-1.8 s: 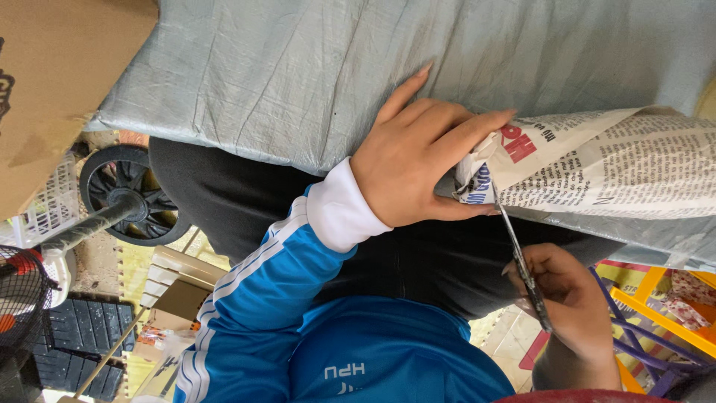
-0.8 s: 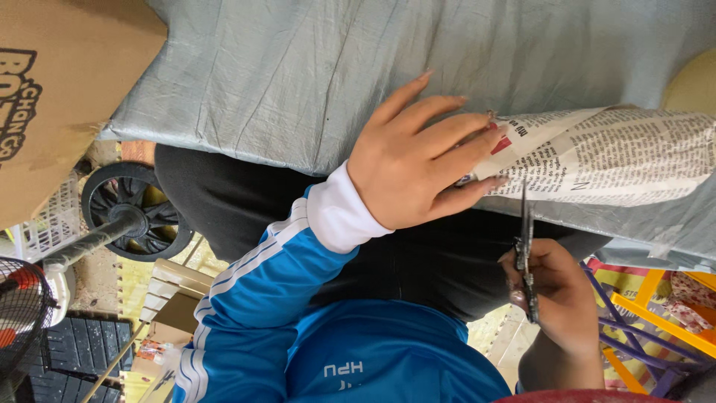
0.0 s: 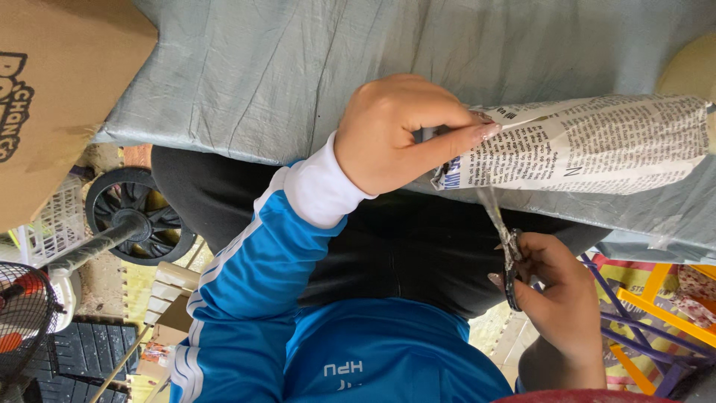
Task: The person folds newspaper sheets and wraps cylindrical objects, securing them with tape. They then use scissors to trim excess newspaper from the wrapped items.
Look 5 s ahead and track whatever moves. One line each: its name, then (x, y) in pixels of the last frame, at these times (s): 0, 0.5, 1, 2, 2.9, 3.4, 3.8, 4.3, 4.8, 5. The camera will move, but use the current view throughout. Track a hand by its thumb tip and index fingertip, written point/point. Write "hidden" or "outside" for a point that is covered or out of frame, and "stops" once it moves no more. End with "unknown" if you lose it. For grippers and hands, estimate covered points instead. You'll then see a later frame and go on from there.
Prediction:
newspaper-wrapped cylinder: (573, 146) (574, 143) (567, 183) (565, 200) (565, 195) (564, 197) (568, 196) (564, 194) stops
black-handled scissors: (505, 238) (585, 225) (583, 267) (480, 291) (481, 280) (479, 275) (484, 282) (465, 274) (462, 272) (471, 269)
left hand: (482, 137)/(477, 133) (465, 182)/(486, 110) (443, 227)/(468, 162) (452, 233)/(451, 189) (457, 228)/(441, 197) (457, 222)/(439, 198) (456, 220)/(438, 196) (455, 223)/(438, 196) stops
right hand: (498, 280)/(512, 246) (572, 263)/(609, 242) (574, 267)/(629, 254) (483, 335)/(471, 314) (519, 329)/(457, 323) (513, 323)/(456, 303) (502, 329)/(463, 313) (476, 319)/(444, 300) (471, 313)/(449, 296) (478, 313)/(453, 295)

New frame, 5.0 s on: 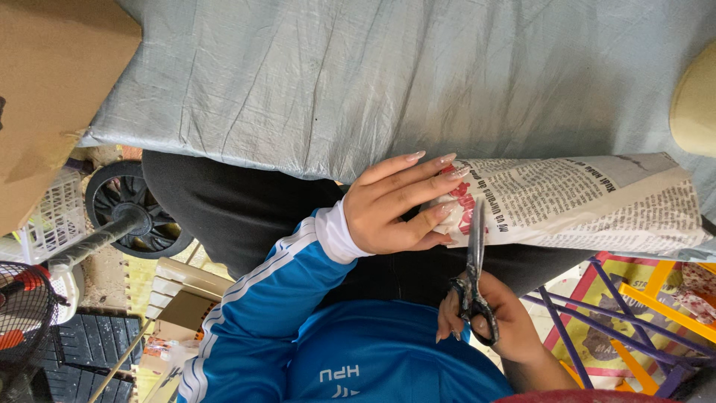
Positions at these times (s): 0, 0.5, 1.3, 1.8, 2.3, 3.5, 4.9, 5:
newspaper-wrapped cylinder: (569, 203) (569, 205) (563, 202) (556, 197) (540, 189) (547, 91) (563, 140) (563, 140)
black-handled scissors: (473, 274) (491, 286) (482, 286) (497, 291) (568, 257) outside (565, 267) (571, 263)
left hand: (455, 231)/(440, 208) (472, 233)/(458, 202) (444, 207)/(434, 207) (414, 191)/(405, 189) (383, 175)/(380, 166) (446, 197)/(470, 133) (467, 206)/(498, 178) (469, 206)/(501, 178)
right hand: (479, 321)/(454, 300) (505, 333)/(466, 283) (492, 336)/(461, 309) (489, 334)/(477, 291) (534, 304)/(528, 265) (678, 142)/(639, 117) (575, 314)/(610, 273) (587, 309)/(621, 272)

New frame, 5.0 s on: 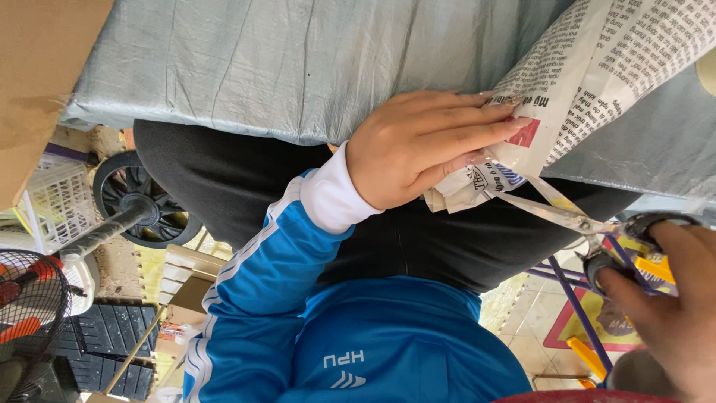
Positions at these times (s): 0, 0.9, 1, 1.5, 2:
black-handled scissors: (590, 226) (613, 206) (619, 208) (635, 223) (603, 229)
left hand: (478, 160)/(513, 123) (472, 188)/(503, 127) (470, 186)/(506, 127) (478, 169)/(510, 132) (480, 157)/(508, 119)
right hand: (608, 274)/(646, 232) (654, 246)/(666, 234) (655, 252)/(664, 250) (644, 255)/(639, 255) (627, 278)/(660, 231)

